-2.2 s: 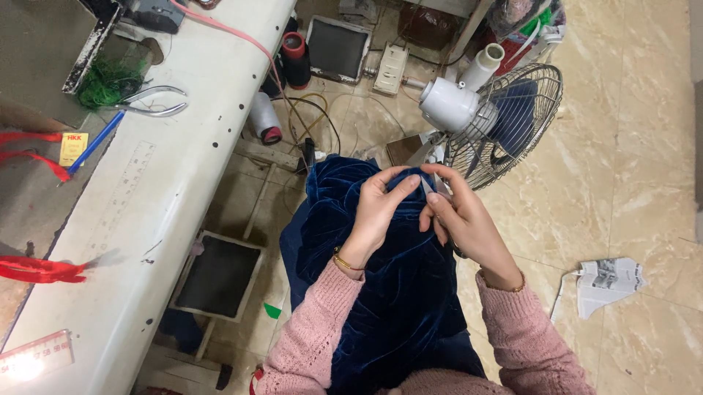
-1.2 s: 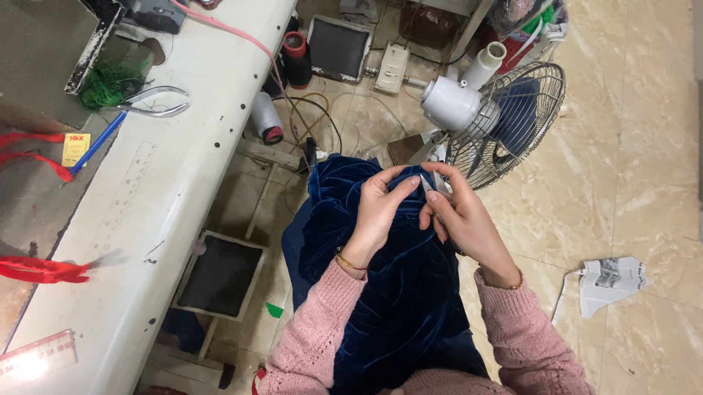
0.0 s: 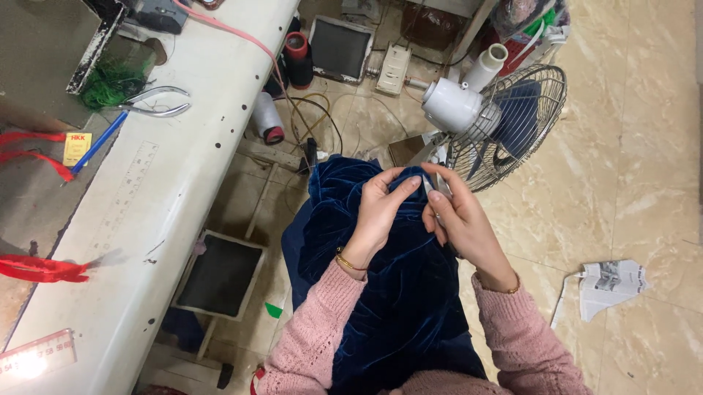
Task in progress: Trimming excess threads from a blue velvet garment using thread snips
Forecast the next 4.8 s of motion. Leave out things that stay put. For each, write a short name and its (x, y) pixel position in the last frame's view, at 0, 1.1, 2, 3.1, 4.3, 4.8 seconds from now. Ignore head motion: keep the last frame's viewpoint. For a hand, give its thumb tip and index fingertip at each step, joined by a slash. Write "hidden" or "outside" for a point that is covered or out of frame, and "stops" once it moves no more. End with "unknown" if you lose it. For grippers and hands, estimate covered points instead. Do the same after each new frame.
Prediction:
metal thread snips: (439, 197) (441, 195) (436, 197) (443, 196) (438, 197) (447, 182)
right hand: (437, 191)/(427, 163) (439, 188)/(427, 168) (431, 195)/(424, 168) (442, 186)/(428, 174) (438, 183)/(425, 167) (451, 188)/(446, 174)

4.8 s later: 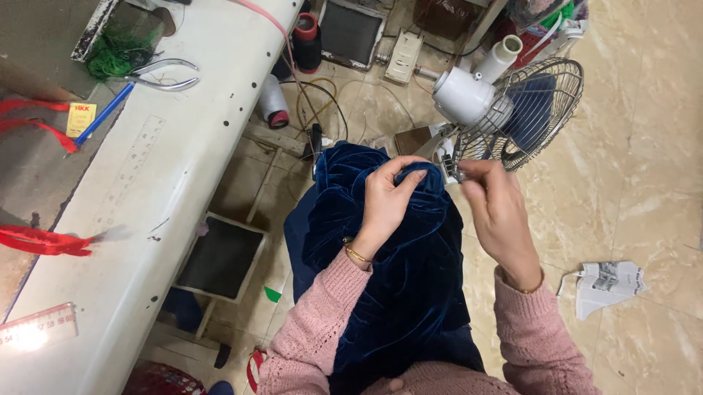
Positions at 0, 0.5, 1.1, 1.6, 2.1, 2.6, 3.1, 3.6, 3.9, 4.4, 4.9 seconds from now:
metal thread snips: (461, 176) (454, 176) (454, 176) (454, 177) (467, 181) (460, 181) (458, 179) (475, 182) (490, 188) (472, 186) (459, 200)
left hand: (424, 172)/(428, 163) (424, 175)/(428, 165) (424, 174)/(427, 165) (426, 174)/(428, 166) (424, 174)/(426, 167) (426, 174)/(427, 167) (426, 174)/(426, 166) (430, 175)/(434, 162) (444, 184)/(438, 183) (419, 165)/(425, 174) (415, 161)/(418, 170)
right hand: (464, 183)/(460, 167) (437, 184)/(446, 168) (437, 182)/(445, 167) (440, 179)/(446, 167) (458, 184)/(459, 173) (444, 188)/(451, 171) (443, 181)/(448, 169) (446, 177)/(453, 169) (472, 168)/(469, 167) (448, 175)/(451, 169) (471, 186)/(460, 155)

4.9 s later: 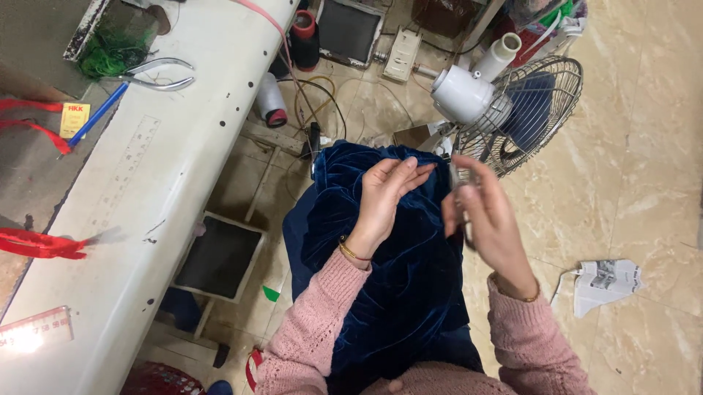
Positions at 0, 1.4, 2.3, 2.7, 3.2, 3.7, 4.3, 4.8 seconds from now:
blue velvet garment: (390, 257) (390, 257) (391, 258) (392, 260) (394, 254) (391, 250) (393, 261) (380, 273)
metal thread snips: (458, 197) (447, 194) (448, 191) (460, 175) (463, 170) (458, 173) (457, 162) (461, 175)
left hand: (414, 158)/(416, 168) (422, 165)/(423, 169) (422, 165)/(424, 169) (418, 161)/(423, 169) (438, 175)/(429, 181) (434, 173)/(431, 177) (425, 173)/(425, 176) (427, 185)/(420, 177)
right hand: (470, 183)/(458, 152) (446, 181)/(440, 156) (447, 178)/(441, 157) (456, 175)/(447, 156) (433, 182)/(438, 175) (437, 186)/(440, 181) (441, 168)/(446, 167) (437, 171)/(439, 171)

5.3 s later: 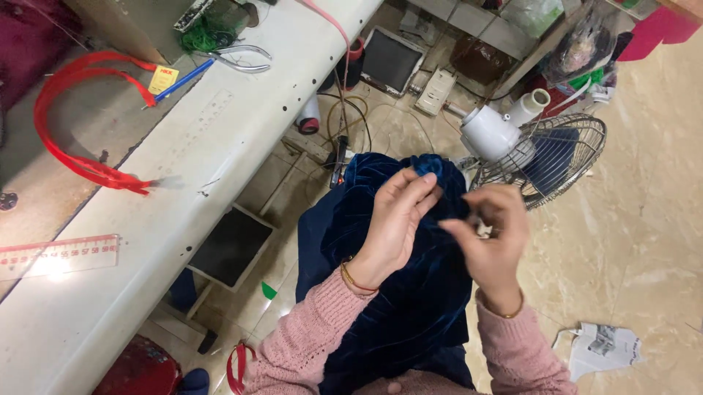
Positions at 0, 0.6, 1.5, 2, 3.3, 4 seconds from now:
blue velvet garment: (399, 266) (396, 266) (376, 267) (396, 261) (400, 279) (404, 262)
metal thread snips: (479, 217) (482, 196) (434, 203) (452, 195) (471, 202) (482, 173)
left hand: (434, 179)/(427, 189) (422, 177)/(429, 164) unknown
right hand: (441, 214)/(476, 204) (451, 200)/(463, 181) (414, 210)/(416, 195) (427, 206)/(431, 187) (437, 205)/(449, 201) (454, 166)/(454, 175)

